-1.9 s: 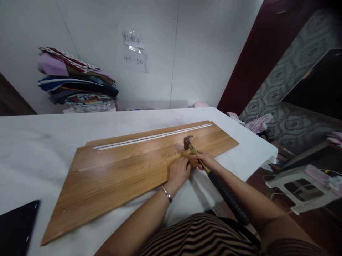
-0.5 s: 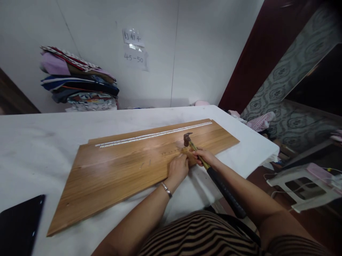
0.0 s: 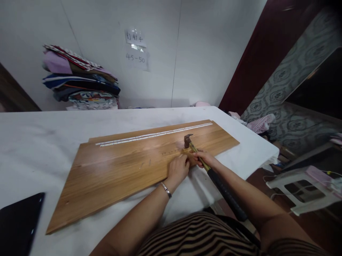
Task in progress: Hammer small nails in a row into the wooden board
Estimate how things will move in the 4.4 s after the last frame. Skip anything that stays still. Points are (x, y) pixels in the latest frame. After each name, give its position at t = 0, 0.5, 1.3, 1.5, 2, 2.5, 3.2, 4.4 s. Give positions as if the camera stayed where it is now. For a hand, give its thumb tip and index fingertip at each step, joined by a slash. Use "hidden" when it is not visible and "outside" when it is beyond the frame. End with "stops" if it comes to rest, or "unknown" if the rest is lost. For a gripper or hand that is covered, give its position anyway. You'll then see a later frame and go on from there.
claw hammer with yellow and black handle: (208, 170) (208, 169) (210, 170) (211, 170) (213, 169) (212, 160) stops
small metal nail: hidden hidden hidden hidden hidden hidden (179, 146) (186, 142)
left hand: (186, 162)/(188, 162) (186, 162)/(187, 164) (187, 161)/(188, 161) (174, 153)/(175, 153) (140, 165)/(140, 167) (137, 162)/(138, 167) (177, 146)/(176, 149) (184, 145)/(184, 150)
right hand: (193, 154)/(192, 152) (193, 154)/(191, 152) (194, 155)/(192, 153) (195, 154)/(192, 152) (198, 153)/(194, 151) (200, 146)/(196, 144) stops

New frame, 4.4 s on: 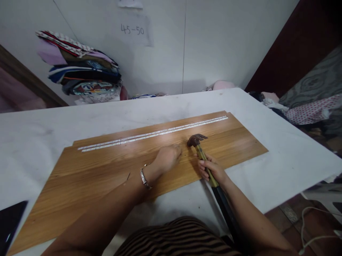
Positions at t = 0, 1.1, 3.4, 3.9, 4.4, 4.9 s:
claw hammer with yellow and black handle: (215, 185) (216, 203) (215, 199) stops
small metal nail: (128, 177) (128, 177) (127, 176) (130, 176) (143, 172) (153, 170)
left hand: (178, 154)/(178, 159) (160, 169)/(161, 170) (127, 179)/(127, 182) (129, 178)/(131, 179) (141, 176)/(144, 176) (149, 175)/(154, 175)
right hand: (200, 161)/(196, 156) (194, 175)/(189, 172) (195, 171)/(190, 167) stops

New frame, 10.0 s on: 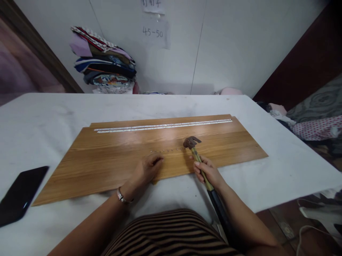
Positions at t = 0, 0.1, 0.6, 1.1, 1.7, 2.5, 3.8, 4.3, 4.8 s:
small metal nail: (163, 159) (163, 158) (163, 158) (163, 158) (163, 158) (163, 157) (163, 158) (149, 149) (153, 150)
left hand: (161, 160)/(163, 161) (161, 161)/(162, 161) (161, 160)/(162, 161) (161, 159)/(163, 160) (162, 159)/(163, 160) (162, 159)/(162, 160) (161, 160)/(162, 161) (148, 150)/(147, 151) (152, 151)/(150, 152)

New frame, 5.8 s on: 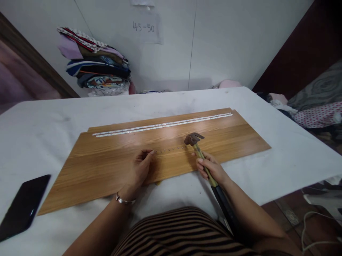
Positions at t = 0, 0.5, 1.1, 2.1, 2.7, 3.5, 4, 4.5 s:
small metal nail: (154, 151) (154, 151) (155, 151) (179, 140) (189, 144) (187, 147) hidden hidden
left hand: (155, 152)/(153, 153) (154, 152)/(153, 153) (155, 152)/(153, 153) (178, 139)/(177, 140) (188, 142)/(189, 144) (181, 150)/(182, 149) (171, 171)/(170, 174) (169, 168)/(169, 170)
right hand: (198, 159)/(194, 156) (198, 159)/(194, 156) (197, 160)/(193, 158) (205, 155)/(200, 151) (207, 155)/(203, 150) (205, 156)/(199, 154) (202, 157)/(197, 155) (201, 155)/(197, 155)

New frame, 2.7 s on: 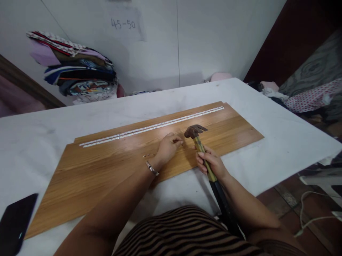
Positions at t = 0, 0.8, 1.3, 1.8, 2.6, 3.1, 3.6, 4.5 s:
left hand: (181, 142)/(182, 144) (173, 151)/(174, 150) (165, 174)/(165, 177) (163, 171)/(164, 173) stops
right hand: (199, 153)/(195, 149) (197, 154)/(192, 154) (194, 156)/(189, 155) stops

